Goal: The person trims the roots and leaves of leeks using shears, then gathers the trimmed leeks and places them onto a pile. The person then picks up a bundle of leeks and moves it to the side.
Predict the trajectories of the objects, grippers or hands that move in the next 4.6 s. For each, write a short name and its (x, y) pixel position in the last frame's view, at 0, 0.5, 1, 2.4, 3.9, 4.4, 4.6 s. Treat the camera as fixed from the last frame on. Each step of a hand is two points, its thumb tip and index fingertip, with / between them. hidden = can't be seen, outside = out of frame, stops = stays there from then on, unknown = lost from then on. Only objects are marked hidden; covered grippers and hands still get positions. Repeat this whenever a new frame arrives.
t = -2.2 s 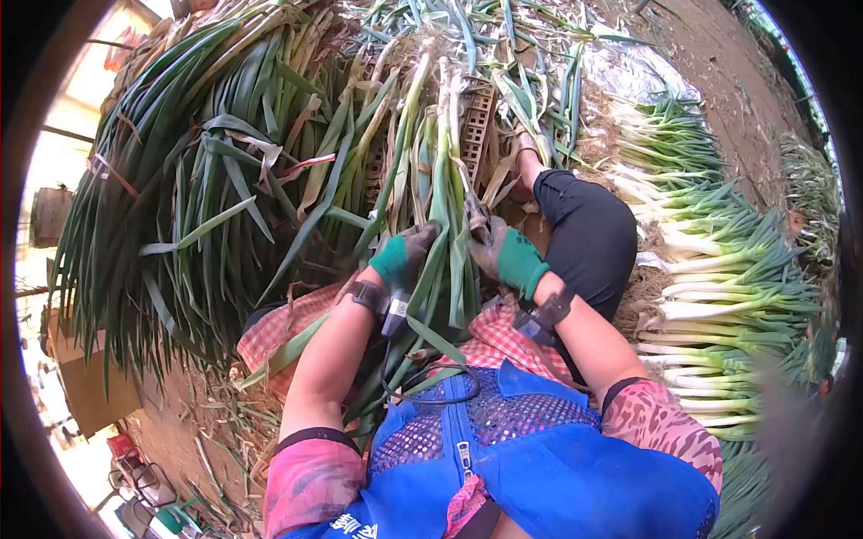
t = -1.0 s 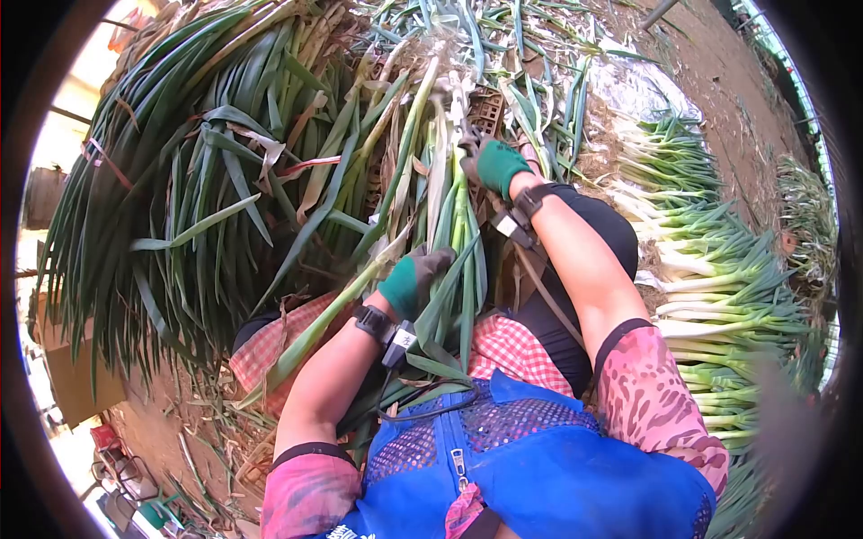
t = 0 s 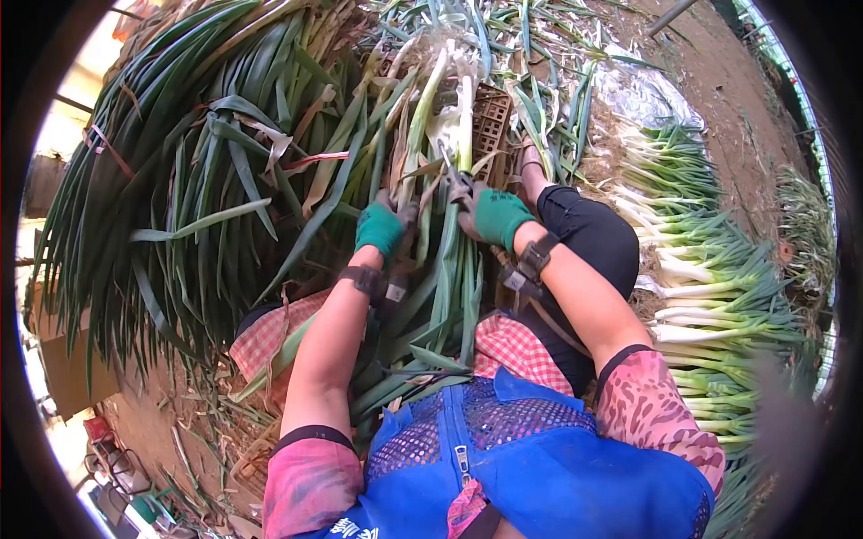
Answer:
metal trimming tool with hose: (457, 182) (475, 226) (476, 217) (473, 143) (464, 207) (454, 231) (463, 194)
bunch of leeks: (452, 209) (444, 213) (447, 200) (450, 195) (436, 189) (434, 204) (434, 205)
left hand: (407, 203)/(396, 199) (427, 193)/(418, 190) (433, 206)/(398, 189) (449, 236)/(426, 221) (400, 210)/(386, 204) (406, 207)/(392, 203) (408, 207)/(395, 201)
right hand: (463, 211)/(479, 198) (474, 252)/(492, 238) (473, 243)/(491, 229) (467, 159)/(482, 154) (466, 236)/(487, 223) (456, 256)/(472, 241) (457, 218)/(481, 208)

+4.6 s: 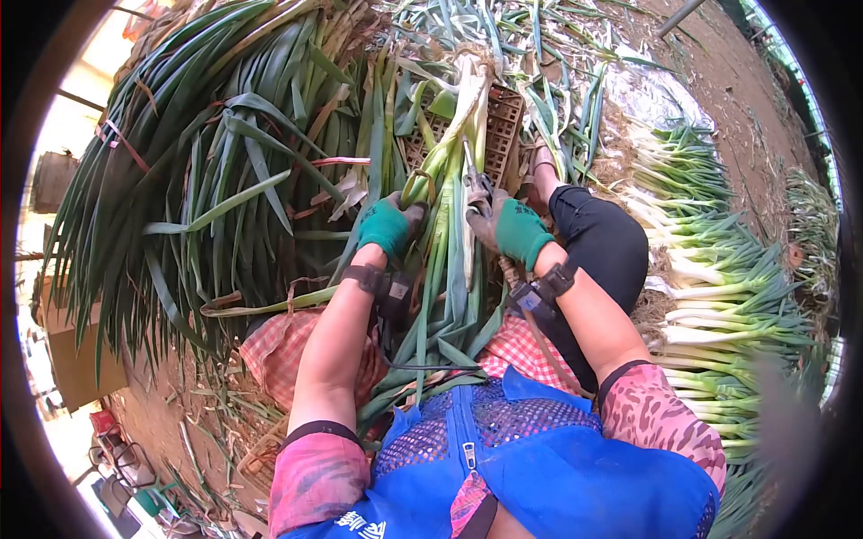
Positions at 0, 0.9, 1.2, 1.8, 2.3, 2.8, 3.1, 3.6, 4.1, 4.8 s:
metal trimming tool with hose: (477, 193) (459, 162) (465, 125) (451, 127) (436, 157) (459, 181) (440, 203) (425, 215) (417, 150) (418, 127)
bunch of leeks: (449, 202) (448, 195) (442, 191) (444, 198) (442, 200) (436, 201) (433, 203) stops
left hand: (423, 205)/(410, 199) (419, 210)/(410, 212) (406, 203)/(397, 211) (409, 213)/(408, 223) (384, 188)/(355, 176) (387, 257)/(385, 253) (401, 225)/(390, 219) (383, 198)/(388, 219) (395, 215)/(390, 229) (400, 255)/(382, 265)
right hand: (471, 215)/(495, 206) (460, 184)/(472, 173) (461, 146)/(474, 145) (451, 147)/(457, 144) (449, 180)/(460, 174) (460, 202)/(482, 196) (443, 219)/(463, 213) (438, 240)/(456, 221) (427, 173)/(438, 172) (426, 143)/(431, 143)

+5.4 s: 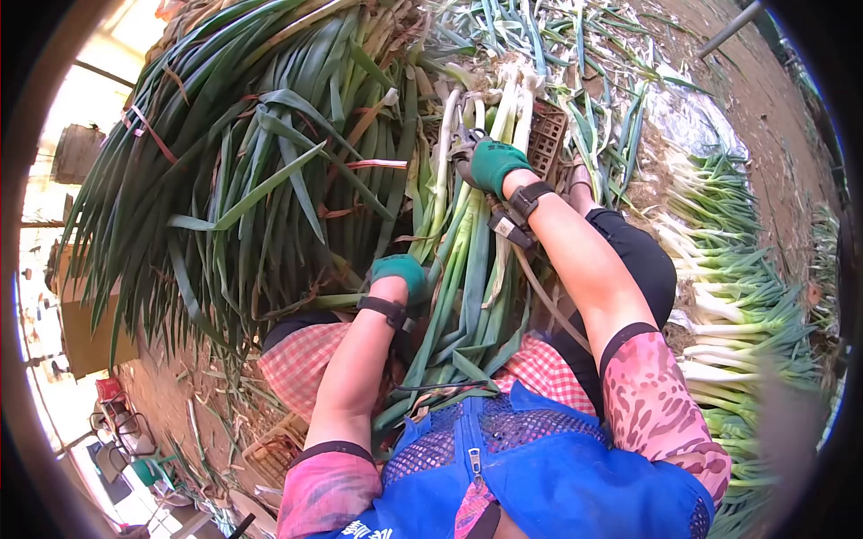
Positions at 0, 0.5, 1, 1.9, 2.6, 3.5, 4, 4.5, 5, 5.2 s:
metal trimming tool with hose: (467, 143) (541, 167) (529, 158) hidden hidden hidden hidden hidden hidden hidden
bunch of leeks: (465, 222) (477, 215) (480, 192) (488, 142) (462, 189) (441, 182) (456, 190) (401, 184) (412, 199) (420, 186)
left hand: (422, 278)/(408, 275) (449, 199)/(429, 187) (449, 177)/(438, 154) (465, 153)/(473, 150) (402, 139)/(407, 129) (433, 154)/(408, 111) (341, 119)/(337, 120) (385, 133)/(388, 118) (364, 130)/(373, 121) (393, 129)/(397, 118)
right hand: (469, 161)/(478, 160) (532, 183)/(554, 171) (504, 165)/(531, 150) (565, 145)/(513, 120) (496, 141)/(467, 130) (460, 157)/(438, 136) (486, 132)/(465, 130) (410, 155)/(399, 131) (488, 137)/(466, 123) (418, 169)/(404, 158)

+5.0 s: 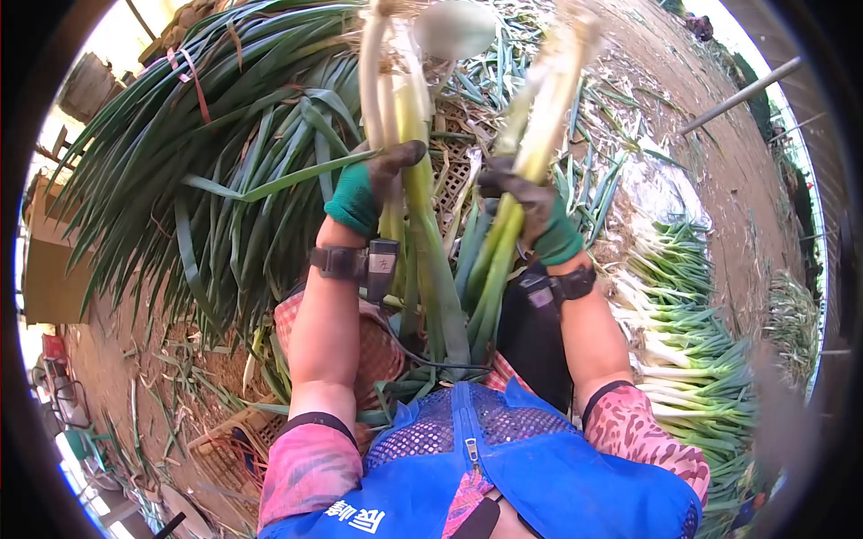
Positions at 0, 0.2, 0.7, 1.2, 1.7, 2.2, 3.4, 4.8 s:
bunch of leeks: (438, 216) (452, 206) (485, 202) (497, 217) (507, 204) (553, 222) (512, 230) (560, 255)
left hand: (415, 149)/(419, 144) (447, 155)/(447, 147) (494, 150)/(491, 150) (497, 146)/(485, 151) (516, 110)/(515, 75) (591, 32)/(602, 47) (559, 160)/(529, 127) (597, 219)/(553, 190)
right hand: (512, 179)/(492, 165) (448, 192)/(438, 181) (483, 207)/(478, 185) (516, 229)/(504, 210) (508, 232)/(493, 193) (561, 229)/(521, 191) (562, 191)/(558, 183) (608, 152)/(579, 96)

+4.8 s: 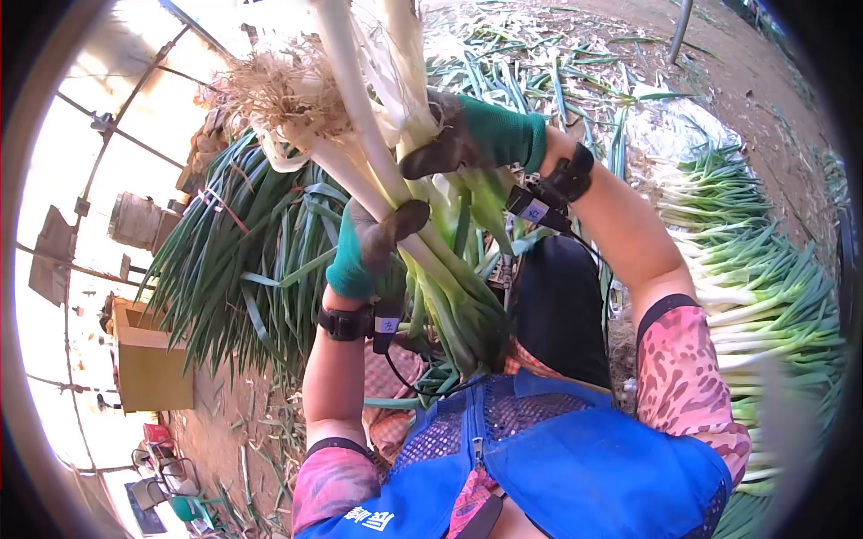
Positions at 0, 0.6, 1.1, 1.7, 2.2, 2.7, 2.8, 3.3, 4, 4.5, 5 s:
bunch of leeks: (421, 243) (402, 242) (456, 233) (446, 239) (458, 234) (471, 235) (482, 238) (471, 225) (460, 226) (300, 159) (185, 121)
handful of peeled leek skins and leaves: (472, 189) (684, 26) (546, 116) (550, 83) (607, 45) (602, 34) (586, 39) (586, 56) (584, 60) (639, 344) hidden
left hand: (400, 211)/(416, 199) (403, 206)/(396, 192) (473, 200)/(436, 181) (471, 218)/(451, 192) (476, 214)/(448, 195) (494, 219)/(460, 196) (500, 219)/(466, 196) (491, 211)/(456, 191) (476, 205)/(449, 190) (183, 88)/(187, 73) unknown
right hand: (411, 159)/(388, 133) outside (485, 37)/(476, 19) (503, 42)/(497, 35) outside outside outside (516, 17)/outside outside (655, 337)/(666, 331) (431, 46)/(408, 20)

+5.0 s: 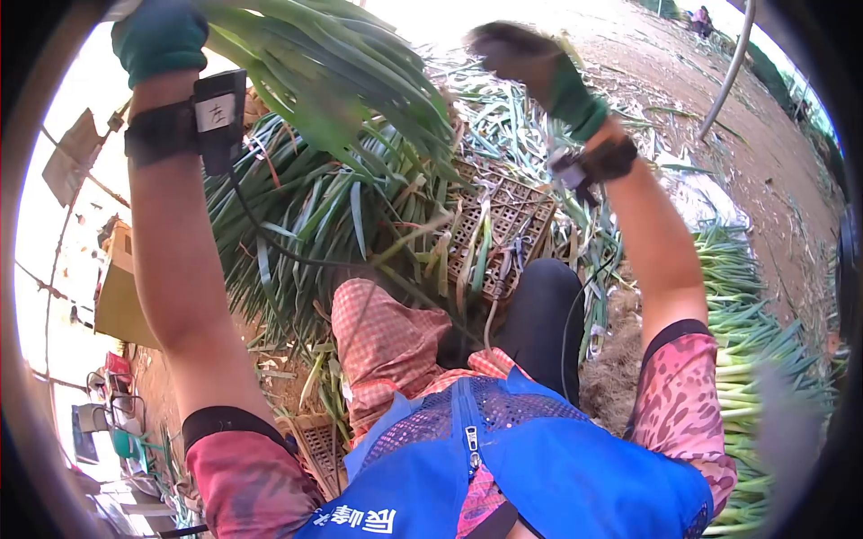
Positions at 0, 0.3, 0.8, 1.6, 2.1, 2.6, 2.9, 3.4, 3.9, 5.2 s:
bunch of leeks: (310, 54) (380, 79) (378, 102) (356, 175) (603, 342) hidden (702, 530) (706, 523) (686, 532) (686, 532)
left hand: outside outside outside (322, 22)/(318, 15) (663, 330)/(684, 287) (619, 208)/(649, 191) (557, 215)/(571, 203) (546, 230)/(555, 220) (543, 226)/(548, 222) (521, 197)/(528, 200)
right hand: (497, 70)/(486, 46) (352, 167)/(363, 148) (384, 165)/(380, 173) (516, 170)/(505, 112) (697, 274)/(688, 253) unknown

